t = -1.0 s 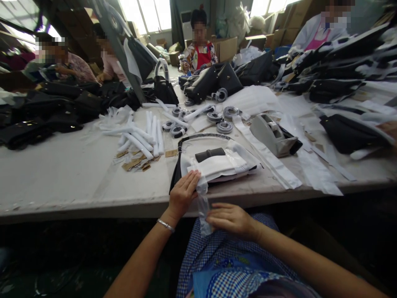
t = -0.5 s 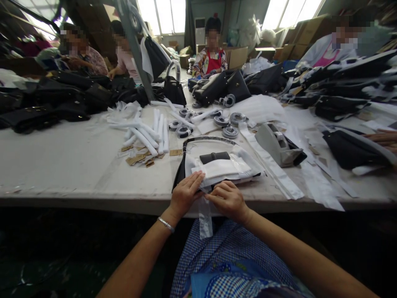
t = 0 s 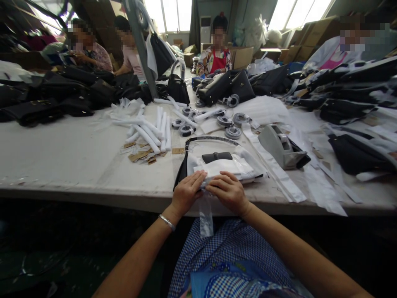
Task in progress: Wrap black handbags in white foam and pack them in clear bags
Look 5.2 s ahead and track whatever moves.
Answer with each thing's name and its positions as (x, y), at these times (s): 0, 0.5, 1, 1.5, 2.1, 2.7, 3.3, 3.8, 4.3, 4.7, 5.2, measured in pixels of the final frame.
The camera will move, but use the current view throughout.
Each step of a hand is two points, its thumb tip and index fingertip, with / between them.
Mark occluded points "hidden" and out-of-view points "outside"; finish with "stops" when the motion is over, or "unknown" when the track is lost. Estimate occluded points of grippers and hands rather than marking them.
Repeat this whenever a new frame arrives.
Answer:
thin white wrapping strip: (206, 211) (206, 212) (205, 214) (209, 209) (206, 180) (201, 173) stops
left hand: (206, 190)/(207, 173) (204, 191)/(208, 173) (200, 185)/(209, 175) stops
right hand: (212, 188)/(206, 189) (209, 191)/(205, 190) (217, 212)/(205, 208) (213, 216)/(204, 220) (208, 170)/(204, 173) (201, 167)/(202, 165) (209, 160)/(207, 159) (286, 136)/(286, 142) unknown

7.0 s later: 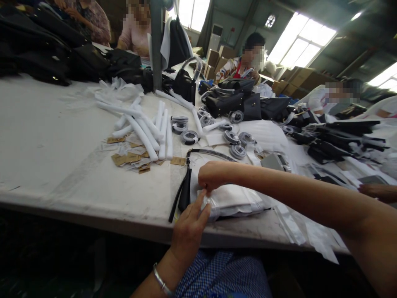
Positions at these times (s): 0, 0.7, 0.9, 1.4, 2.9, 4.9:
black handbag wrapped in white foam: (222, 194) (222, 194) (222, 194) (222, 194) (229, 191) (251, 219)
left hand: (203, 214)/(210, 205) (202, 214)/(212, 202) (202, 213)/(213, 203) (199, 214)/(213, 204) (198, 180)/(185, 166) (203, 195)/(210, 160)
right hand: (209, 194)/(207, 191) (206, 192)/(208, 185) (206, 192)/(206, 184) (203, 187)/(203, 178) (263, 186)/(263, 175) unknown

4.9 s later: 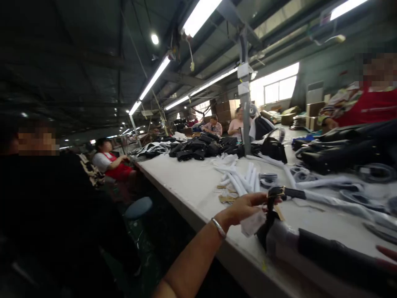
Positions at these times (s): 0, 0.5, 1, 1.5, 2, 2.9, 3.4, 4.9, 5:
black handbag wrapped in white foam: (326, 252) (337, 255) (391, 279) outside outside outside outside outside outside
left hand: (271, 213)/(278, 195) (300, 195)/(310, 185) (375, 238)/(388, 243) outside outside outside outside (378, 215)/(364, 231) (378, 215)/(364, 232)

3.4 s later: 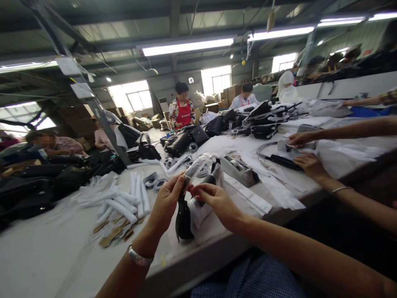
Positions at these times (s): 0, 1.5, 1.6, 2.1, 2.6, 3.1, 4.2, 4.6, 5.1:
black handbag wrapped in white foam: (197, 207) (201, 199) (198, 199) (192, 202) (187, 215) (173, 201) (176, 212) (173, 220) (173, 232)
coiled strap in clear plastic: hidden hidden hidden hidden hidden hidden hidden (199, 181) (172, 179)
left hand: (185, 177)/(190, 176) (179, 178)/(180, 189) (179, 178)/(180, 190) (183, 184)/(189, 190) (178, 176)/(191, 175) (164, 163)/(166, 171) (167, 175)/(169, 180) (167, 175)/(168, 177) (165, 179)/(163, 173)
right hand: (194, 188)/(190, 189) (221, 163)/(217, 154) (220, 163)/(218, 157) (198, 155)/(195, 159) (189, 159)/(187, 161) (203, 153)/(204, 157) unknown

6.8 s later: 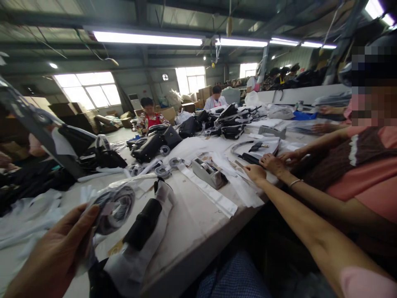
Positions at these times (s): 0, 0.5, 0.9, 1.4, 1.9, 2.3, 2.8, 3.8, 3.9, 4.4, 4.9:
black handbag wrapped in white foam: (138, 240) (120, 272) (111, 281) (113, 278) (111, 277) (106, 282) (120, 276) (122, 268) (124, 268) (132, 244) (131, 240)
coiled strap in clear plastic: (114, 209) (118, 210) (112, 214) (111, 219) (109, 222) (112, 216) (120, 213) (117, 214) (118, 213) (122, 202) (129, 201)
small brown cardboard strip: (241, 166) (139, 216) (117, 216) (109, 217) (113, 218) (105, 222) (109, 223) (105, 224) (110, 221) (120, 215) (126, 217)
left hand: (107, 206)/(104, 205) (106, 211)/(114, 204) (109, 216)/(118, 206) (112, 222)/(117, 213) (105, 219)/(108, 197) (102, 225)/(109, 210) (106, 232)/(111, 216) (109, 237)/(105, 214) (111, 233)/(107, 211) (120, 223)/(113, 209) (127, 222)/(122, 208)
right hand: (241, 168)/(242, 169) (151, 214)/(149, 215) (117, 222)/(117, 223) (111, 211)/(116, 216) (117, 208)/(116, 212) (115, 232)/(110, 220) (107, 228)/(118, 226) (110, 226)/(111, 221) (111, 225)/(111, 222) (195, 169)/(195, 168) (129, 220)/(129, 214)

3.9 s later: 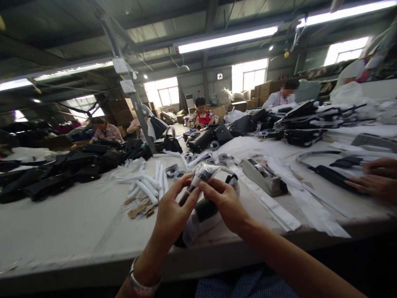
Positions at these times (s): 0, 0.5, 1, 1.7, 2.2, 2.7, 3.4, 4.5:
black handbag wrapped in white foam: (205, 215) (205, 204) (206, 200) (207, 205) (211, 205) (207, 206) (209, 201) (204, 207)
coiled strap in clear plastic: (201, 178) (199, 173) (205, 173) (210, 179) (214, 180) (206, 181) (203, 179) (206, 181)
small brown cardboard strip: (196, 181) (197, 181) (203, 183) (201, 189) (206, 186) (202, 192) (200, 190) (207, 191)
left hand: (197, 189)/(192, 175) (199, 186)/(192, 176) (203, 187)/(198, 178) (198, 196)/(201, 188) (204, 204)/(207, 187) (204, 195)/(198, 188) (202, 193)/(194, 186) (208, 194)/(203, 187)
right hand: (200, 183)/(196, 182) (254, 166)/(253, 165) (208, 185)/(204, 183) (204, 189)/(204, 186) (208, 191)/(206, 192) (216, 189)/(212, 188) (269, 164)/(268, 171) (231, 192)/(227, 181)

